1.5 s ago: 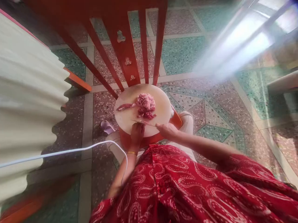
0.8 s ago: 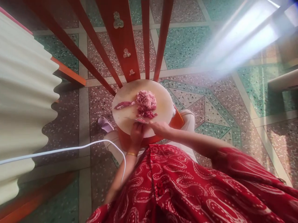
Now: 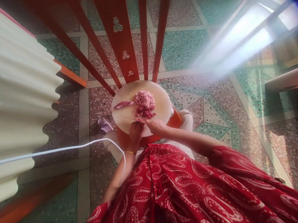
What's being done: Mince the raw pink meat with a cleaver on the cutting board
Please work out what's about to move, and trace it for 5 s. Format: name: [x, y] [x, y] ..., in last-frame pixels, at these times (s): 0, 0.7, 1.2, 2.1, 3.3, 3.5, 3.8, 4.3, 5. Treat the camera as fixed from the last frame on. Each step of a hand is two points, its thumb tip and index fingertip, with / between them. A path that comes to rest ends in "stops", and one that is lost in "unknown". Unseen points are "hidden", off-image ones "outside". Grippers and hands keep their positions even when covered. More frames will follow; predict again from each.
steel kitchen knife with black handle: [135, 120] [146, 122] [140, 123] [145, 120] [146, 122] [146, 125] [130, 119] [146, 115] [130, 118]
right hand: [151, 127]/[148, 124] [155, 127]/[152, 125] [152, 129]/[150, 127] [158, 127]/[157, 126] [157, 128]/[155, 126] [159, 131]/[157, 130] [144, 126]/[141, 124] [158, 123]/[156, 120] [145, 124]/[143, 123]

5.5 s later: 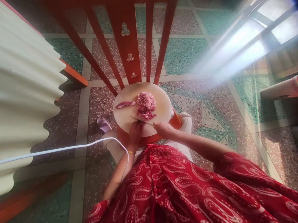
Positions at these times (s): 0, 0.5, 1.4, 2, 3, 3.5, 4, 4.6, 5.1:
steel kitchen knife with black handle: [144, 122] [147, 120] [147, 123] [145, 122] [149, 116] [141, 121] [148, 119] [139, 121] [139, 120]
right hand: [155, 128]/[153, 126] [157, 126]/[155, 125] [160, 129]/[158, 128] [154, 128]/[152, 126] [160, 124]/[158, 123] [151, 127]/[149, 125] [159, 127]/[157, 126] [150, 126]/[147, 124] [150, 127]/[148, 125]

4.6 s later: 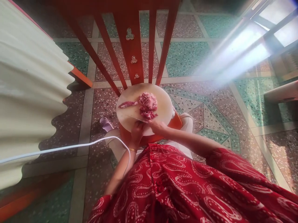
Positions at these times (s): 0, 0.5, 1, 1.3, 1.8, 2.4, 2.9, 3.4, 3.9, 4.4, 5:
steel kitchen knife with black handle: [141, 120] [141, 119] [149, 115] [147, 124] [154, 110] [164, 104] [163, 111] [153, 114] [157, 119] [147, 121] [149, 121]
long strip of raw pink meat: [128, 104] [128, 104] [128, 104] [128, 104] [128, 104] [128, 104] [126, 103] [127, 107] [138, 122] stops
pile of minced pink meat: [148, 105] [148, 105] [148, 105] [148, 105] [149, 101] [149, 99] [149, 101] stops
left hand: [143, 125]/[144, 123] [143, 125]/[144, 123] [143, 123]/[144, 119] [128, 119]/[129, 116] [131, 108]/[133, 107] [161, 106]/[164, 102] [136, 99]/[139, 96] [128, 111]/[130, 106] [137, 126]/[140, 122] [142, 124]/[144, 120] [141, 123]/[143, 121]
right hand: [152, 125]/[149, 124] [152, 126]/[149, 125] [160, 122]/[158, 121] [160, 127]/[159, 127] [166, 114]/[163, 113] [167, 105]/[164, 105] [176, 113]/[174, 113] [163, 121]/[161, 121] [168, 126]/[166, 127] [160, 127]/[158, 128] [159, 126]/[157, 125]

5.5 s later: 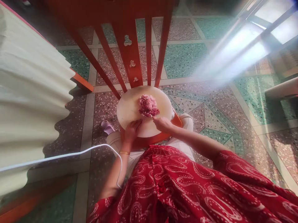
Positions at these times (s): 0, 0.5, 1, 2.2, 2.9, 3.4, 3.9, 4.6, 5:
steel kitchen knife with black handle: [145, 118] [141, 119] [152, 115] [140, 118] [142, 121] [141, 118] [135, 119] [141, 113] [142, 122]
right hand: [157, 123]/[154, 120] [151, 124]/[149, 123] [162, 123]/[161, 122] [153, 123]/[150, 122] [153, 125]/[151, 124] [153, 123]/[150, 121] [148, 125]/[146, 124] [152, 122]/[149, 120] [153, 128]/[150, 125]

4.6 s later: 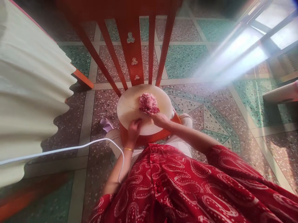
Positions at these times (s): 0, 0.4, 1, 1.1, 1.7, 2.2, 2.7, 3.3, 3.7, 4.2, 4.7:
steel kitchen knife with black handle: [141, 111] [142, 120] [136, 118] [138, 117] [131, 116] [143, 118] [127, 117] [138, 119] [138, 119] [150, 118] [138, 118]
left hand: [141, 123]/[142, 120] [140, 124]/[142, 121] [140, 124]/[142, 121] [140, 123]/[141, 120] [140, 123]/[141, 122] [139, 123]/[140, 121] [139, 124]/[140, 121] [139, 124]/[140, 121] [140, 124]/[140, 122] [135, 121]/[137, 118] [143, 127]/[145, 122]
right hand: [152, 120]/[149, 118] [153, 126]/[150, 123] [152, 124]/[149, 122] [151, 122]/[148, 120] [144, 122]/[142, 121] [156, 123]/[155, 123] [141, 123]/[139, 122] [151, 126]/[148, 124] [151, 125]/[148, 122] [163, 122]/[160, 120] [153, 121]/[149, 120]

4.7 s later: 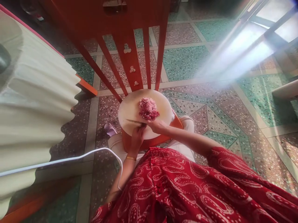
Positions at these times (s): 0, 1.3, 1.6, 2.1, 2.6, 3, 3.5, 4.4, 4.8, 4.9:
steel kitchen knife with black handle: [138, 122] [146, 125] [150, 119] [137, 122] [145, 121] [148, 126] [146, 124] [149, 122] [146, 126] [144, 126]
right hand: [152, 125]/[149, 124] [159, 129]/[156, 128] [160, 126]/[157, 123] [151, 128]/[150, 127] [157, 126]/[153, 124] [161, 131]/[158, 130] [157, 128]/[154, 126] [160, 127]/[157, 125] [159, 133]/[156, 130] [155, 131]/[152, 130]

